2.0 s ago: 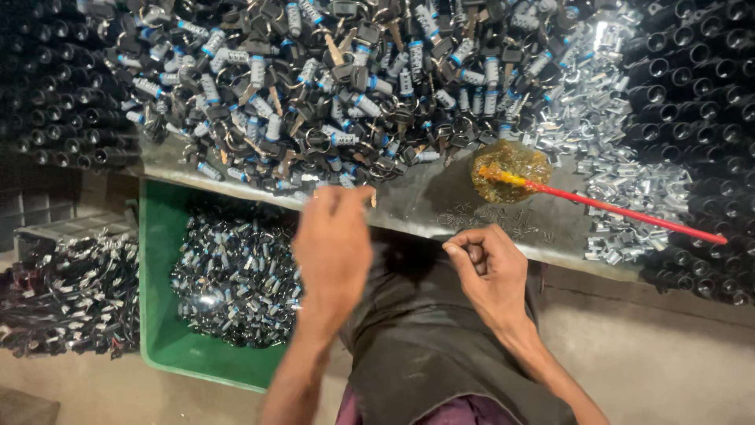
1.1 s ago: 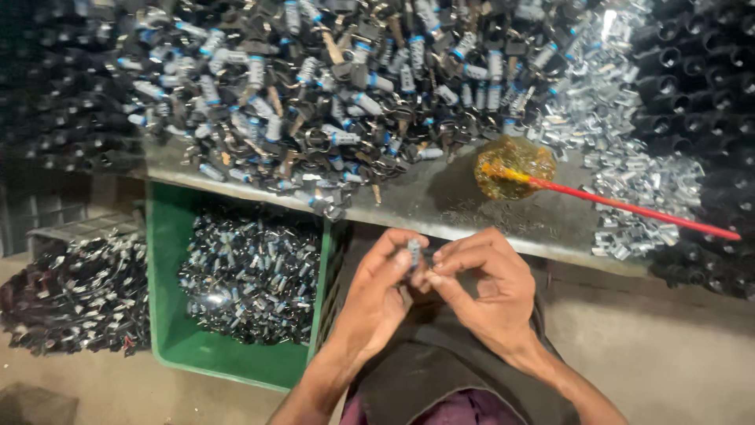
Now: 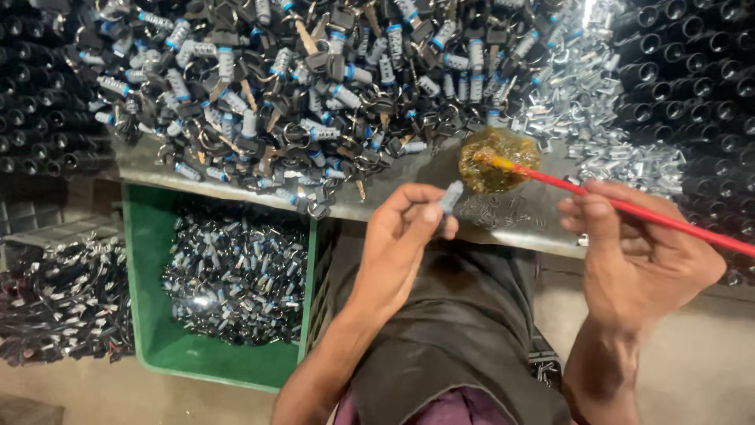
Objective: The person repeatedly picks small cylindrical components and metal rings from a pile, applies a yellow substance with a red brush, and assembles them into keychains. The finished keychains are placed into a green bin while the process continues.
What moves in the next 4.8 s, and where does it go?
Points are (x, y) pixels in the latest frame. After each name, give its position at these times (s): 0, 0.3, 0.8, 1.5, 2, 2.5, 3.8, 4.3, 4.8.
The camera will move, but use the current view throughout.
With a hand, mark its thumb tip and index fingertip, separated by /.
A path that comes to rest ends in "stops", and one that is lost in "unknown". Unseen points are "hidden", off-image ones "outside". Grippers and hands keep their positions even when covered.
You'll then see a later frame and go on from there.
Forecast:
red-handled brush: (616, 203) (616, 208) (600, 194) (600, 194) (600, 194) (600, 194) (608, 209) (589, 200) (589, 200)
grey lock cylinder with keys: (287, 196) (287, 196) (287, 196) (281, 222) (408, 245) (428, 253) (464, 192) hidden hidden
left hand: (436, 212)/(442, 199) (438, 198)/(452, 193) (316, 282)/(318, 276) (287, 226)/(277, 214) (403, 248)/(421, 244) (421, 256)/(432, 250) (442, 198)/(458, 192) (281, 271)/(289, 275) (338, 183)/(336, 171)
right hand: (604, 206)/(607, 197) (625, 203)/(612, 199) (457, 261)/(454, 238) (424, 242)/(419, 215) (445, 261)/(450, 253) (440, 265)/(445, 257) (623, 211)/(616, 207) (456, 253)/(453, 229) (414, 230)/(411, 198)

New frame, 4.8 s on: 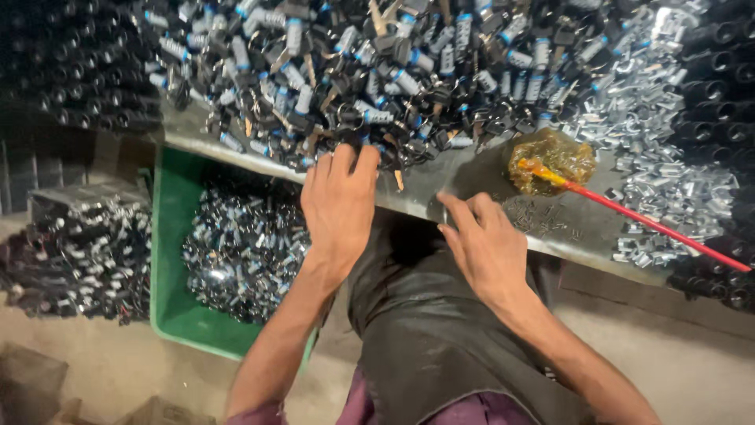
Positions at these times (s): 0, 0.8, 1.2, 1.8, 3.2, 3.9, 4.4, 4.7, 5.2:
grey lock cylinder with keys: hidden (425, 226) (458, 250) (469, 272) hidden hidden hidden hidden hidden
grey lock cylinder with keys: hidden (358, 178) (358, 178) (358, 178) (358, 178) (353, 185) (455, 246) (461, 254) (465, 261)
left hand: (371, 174)/(370, 162) (422, 235)/(436, 218) (450, 257)/(462, 247) (460, 268)/(479, 261) (325, 269)/(326, 259) (343, 186)/(340, 176) (448, 253)/(471, 238) (455, 263)/(467, 250) (456, 270)/(469, 255)
right hand: (441, 230)/(443, 197) (479, 262)/(488, 254) (467, 265)/(474, 254) (478, 288)/(498, 266) (495, 257)/(493, 236) (451, 234)/(450, 214) (480, 271)/(489, 264) (470, 269)/(481, 259) (473, 274)/(488, 263)

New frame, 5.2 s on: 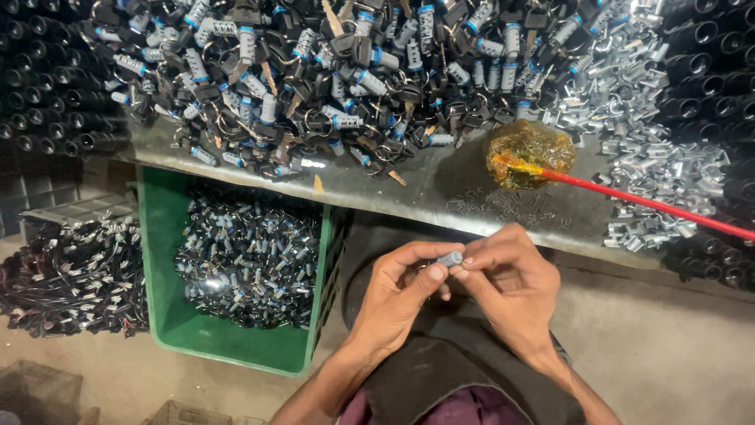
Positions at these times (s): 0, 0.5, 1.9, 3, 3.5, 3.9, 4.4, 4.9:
red-handled brush: (628, 197) (667, 217) (641, 193) (641, 193) (641, 193) (671, 210) (672, 208) (651, 181)
grey lock cylinder with keys: (449, 260) (455, 233) hidden hidden hidden hidden hidden hidden
grey lock cylinder with keys: (360, 156) (360, 156) hidden (451, 250) (459, 270) (482, 214) (485, 192) hidden
left hand: (441, 270)/(454, 253) (439, 247)/(442, 231) (355, 190)/(353, 163) (441, 259)/(457, 245) (447, 272)/(465, 258) (463, 229)/(469, 215) (463, 200)/(480, 194) (282, 253)/(276, 242)
right hand: (459, 272)/(473, 260) (652, 201)/(650, 194) (447, 229)/(450, 204) (460, 264)/(466, 255) (493, 274)/(517, 227) (648, 195)/(651, 194) (651, 197)/(641, 190) (476, 226)/(479, 200)

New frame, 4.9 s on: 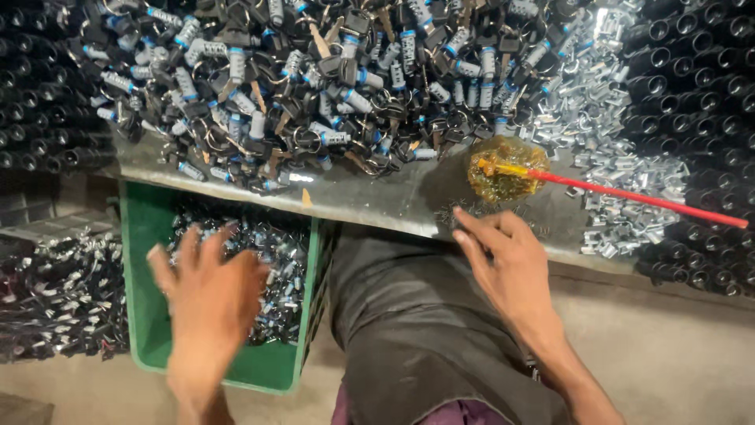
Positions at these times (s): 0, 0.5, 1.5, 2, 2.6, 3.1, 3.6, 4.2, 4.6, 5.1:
red-handled brush: (616, 194) (616, 194) (616, 194) (639, 211) (632, 230) (634, 209) (625, 197) stops
grey lock cylinder with keys: (423, 153) (430, 187) (447, 265) (453, 251) (469, 211) (455, 215) hidden hidden hidden hidden
grey lock cylinder with keys: hidden hidden (385, 179) (385, 179) (385, 179) (385, 179) (385, 179) (372, 204) (368, 237) (352, 233)
left hand: (269, 269)/(263, 258) (419, 162)/(408, 160) (437, 269)/(454, 262) (433, 259)/(438, 243) (445, 216)/(461, 212) (436, 219)/(456, 213) (340, 237)/(331, 238) (369, 208)/(366, 194) (370, 238)/(381, 236) (353, 236)/(371, 232)
right hand: (459, 238)/(461, 213) (422, 244)/(425, 223) (454, 280)/(471, 260) (630, 203)/(629, 198) (628, 217)/(620, 216) (633, 201)/(620, 196) (474, 230)/(474, 208) (459, 229)/(458, 204) (464, 224)/(467, 200) (418, 246)/(429, 203)

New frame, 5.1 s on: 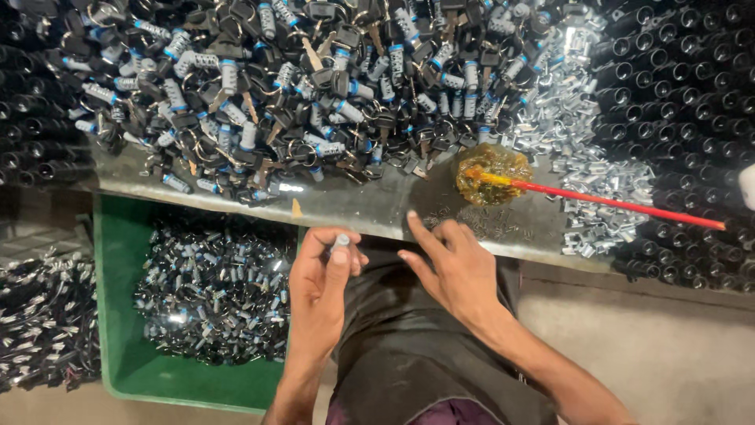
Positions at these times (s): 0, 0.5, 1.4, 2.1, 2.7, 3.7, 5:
red-handled brush: (602, 201) (602, 201) (602, 201) (614, 226) (585, 215) (585, 215) (603, 215)
grey lock cylinder with keys: (342, 242) (365, 243) (430, 273) (450, 197) hidden hidden hidden
grey lock cylinder with keys: hidden hidden hidden hidden hidden (337, 211) (436, 242)
left hand: (343, 246)/(360, 241) (362, 250)/(368, 238) (418, 274)/(431, 268) (429, 206)/(444, 201) (329, 295)/(328, 289) (333, 210)/(348, 201) (421, 255)/(424, 239)
right hand: (405, 255)/(415, 212) (395, 243)/(406, 205) (439, 283)/(455, 255) (600, 212)/(593, 211) (452, 250)/(451, 225) (443, 255)/(440, 244) (574, 210)/(590, 191)

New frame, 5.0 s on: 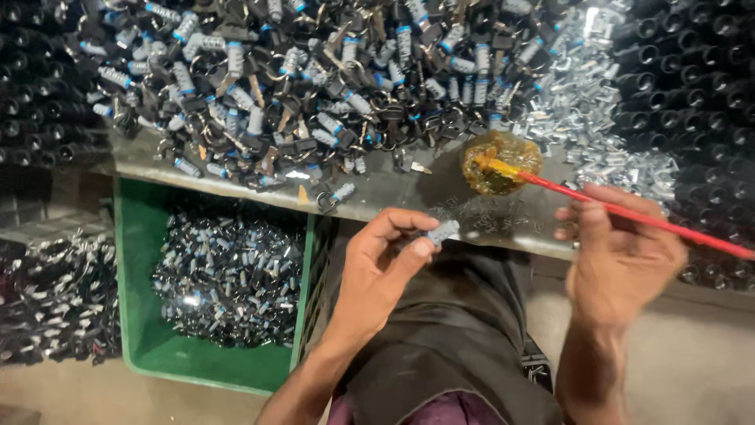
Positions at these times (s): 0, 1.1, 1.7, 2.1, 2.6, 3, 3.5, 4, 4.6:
red-handled brush: (619, 210) (595, 196) (595, 196) (595, 196) (595, 196) (595, 196) (595, 196) (619, 202) (628, 210)
grey lock cylinder with keys: (343, 192) (343, 192) (319, 210) (393, 240) (399, 236) (406, 243) (420, 257) (447, 216) (466, 186)
left hand: (426, 246)/(431, 230) (297, 278)/(293, 270) (329, 222)/(322, 213) (379, 227)/(398, 245) (393, 244)/(408, 232) (397, 251)/(409, 238) (406, 258)/(424, 253) (431, 233)/(435, 217) (445, 191)/(460, 187)
right hand: (588, 204)/(606, 184) (476, 248)/(473, 229) (410, 242)/(420, 198) (434, 243)/(437, 231) (425, 263)/(431, 259) (417, 262)/(426, 263) (426, 266)/(441, 260) (612, 201)/(618, 191) (635, 209)/(625, 206)

